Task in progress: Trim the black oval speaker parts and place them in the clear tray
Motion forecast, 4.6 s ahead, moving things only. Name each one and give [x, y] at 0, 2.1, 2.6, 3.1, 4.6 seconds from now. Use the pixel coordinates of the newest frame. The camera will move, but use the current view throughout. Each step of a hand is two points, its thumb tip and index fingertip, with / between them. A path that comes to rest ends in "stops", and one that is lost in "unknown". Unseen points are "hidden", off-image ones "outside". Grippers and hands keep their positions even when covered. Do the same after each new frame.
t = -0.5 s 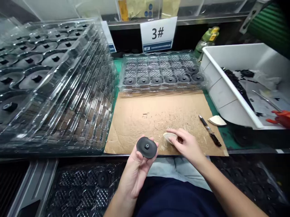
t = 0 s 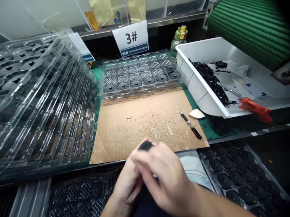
black oval speaker part: hidden [145, 127] [135, 92] [137, 138] [128, 130]
cream wedge-shaped sponge: hidden [170, 125] [170, 125] [170, 125] [134, 134]

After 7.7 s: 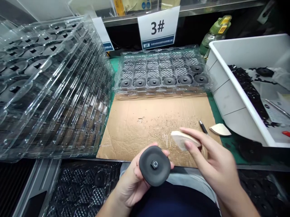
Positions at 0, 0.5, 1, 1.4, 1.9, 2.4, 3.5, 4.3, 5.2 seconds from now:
black oval speaker part: [155, 166] [152, 159] [150, 154] [150, 159] [149, 151] [150, 159] [148, 162] [143, 158] [148, 165]
cream wedge-shaped sponge: [183, 140] [143, 163] [134, 166] [150, 145] [176, 141] [144, 168] hidden [166, 145] hidden
right hand: [181, 147]/[173, 137] [157, 168]/[138, 165] [157, 166]/[138, 161] [164, 148]/[149, 147] [174, 145]/[167, 135] [161, 174]/[143, 170] [163, 156]/[145, 153] [170, 144]/[165, 139] [160, 155]/[143, 156]

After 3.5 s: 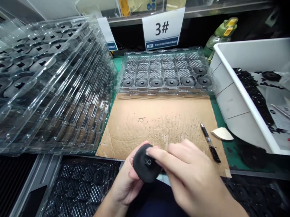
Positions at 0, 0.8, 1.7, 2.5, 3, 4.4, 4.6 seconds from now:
black oval speaker part: [147, 163] [142, 159] [146, 166] [150, 159] [152, 154] [150, 155] [146, 156]
cream wedge-shaped sponge: hidden [166, 146] hidden [184, 158] [157, 146] [180, 161] [147, 172]
left hand: [134, 173]/[146, 144] [131, 171]/[141, 140] [143, 171]/[149, 144] [140, 172]/[150, 140] [146, 166]/[149, 137] [144, 162]/[148, 139] [148, 164]/[148, 142]
right hand: [162, 158]/[144, 154] [170, 146]/[165, 140] [159, 157]/[142, 157] [184, 155]/[178, 149] [168, 151]/[156, 147] [175, 157]/[169, 149] [150, 170]/[137, 167]

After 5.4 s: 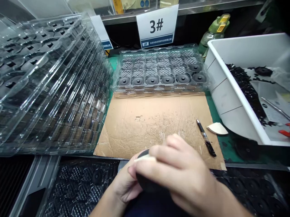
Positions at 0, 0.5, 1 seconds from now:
black oval speaker part: [144, 157] [145, 162] [137, 154]
cream wedge-shaped sponge: [145, 159] [158, 139] [158, 137]
right hand: [149, 169]/[134, 173] [162, 138]/[157, 134] [162, 146]/[155, 145]

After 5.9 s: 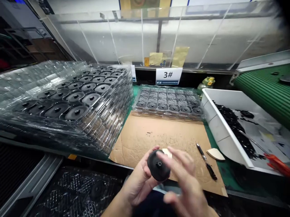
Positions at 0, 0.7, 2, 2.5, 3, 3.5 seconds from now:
black oval speaker part: [159, 165] [146, 145] [153, 149] [160, 145] [160, 155] [166, 177]
cream wedge-shaped sponge: [167, 153] [167, 153] [154, 153] [153, 142] [168, 158] hidden
left hand: [151, 168]/[157, 148] [139, 146]/[144, 138] [153, 153]/[154, 144] [157, 157]/[159, 146] [155, 159]/[158, 146] [169, 161]/[176, 168]
right hand: [171, 194]/[166, 158] [179, 153]/[177, 146] [155, 154]/[147, 151] [162, 154]/[155, 146] [172, 160]/[164, 156] [170, 156]/[157, 161]

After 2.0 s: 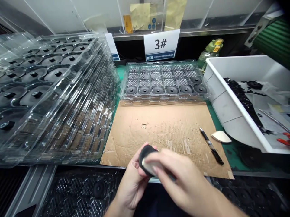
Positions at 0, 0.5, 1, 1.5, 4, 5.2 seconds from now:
black oval speaker part: [148, 158] [157, 151] [158, 169] [171, 198] [166, 174] [162, 161]
cream wedge-shaped sponge: [150, 166] [146, 154] [171, 172] hidden hidden [150, 174]
left hand: [148, 167]/[149, 146] [155, 178]/[156, 149] [151, 184]/[155, 151] [172, 170]/[182, 178] [169, 174]/[176, 164] [161, 170]/[168, 155]
right hand: [151, 170]/[139, 168] [162, 173]/[150, 163] [177, 176]/[164, 171] [176, 187]/[156, 187] [173, 152]/[161, 154] [168, 175]/[148, 173]

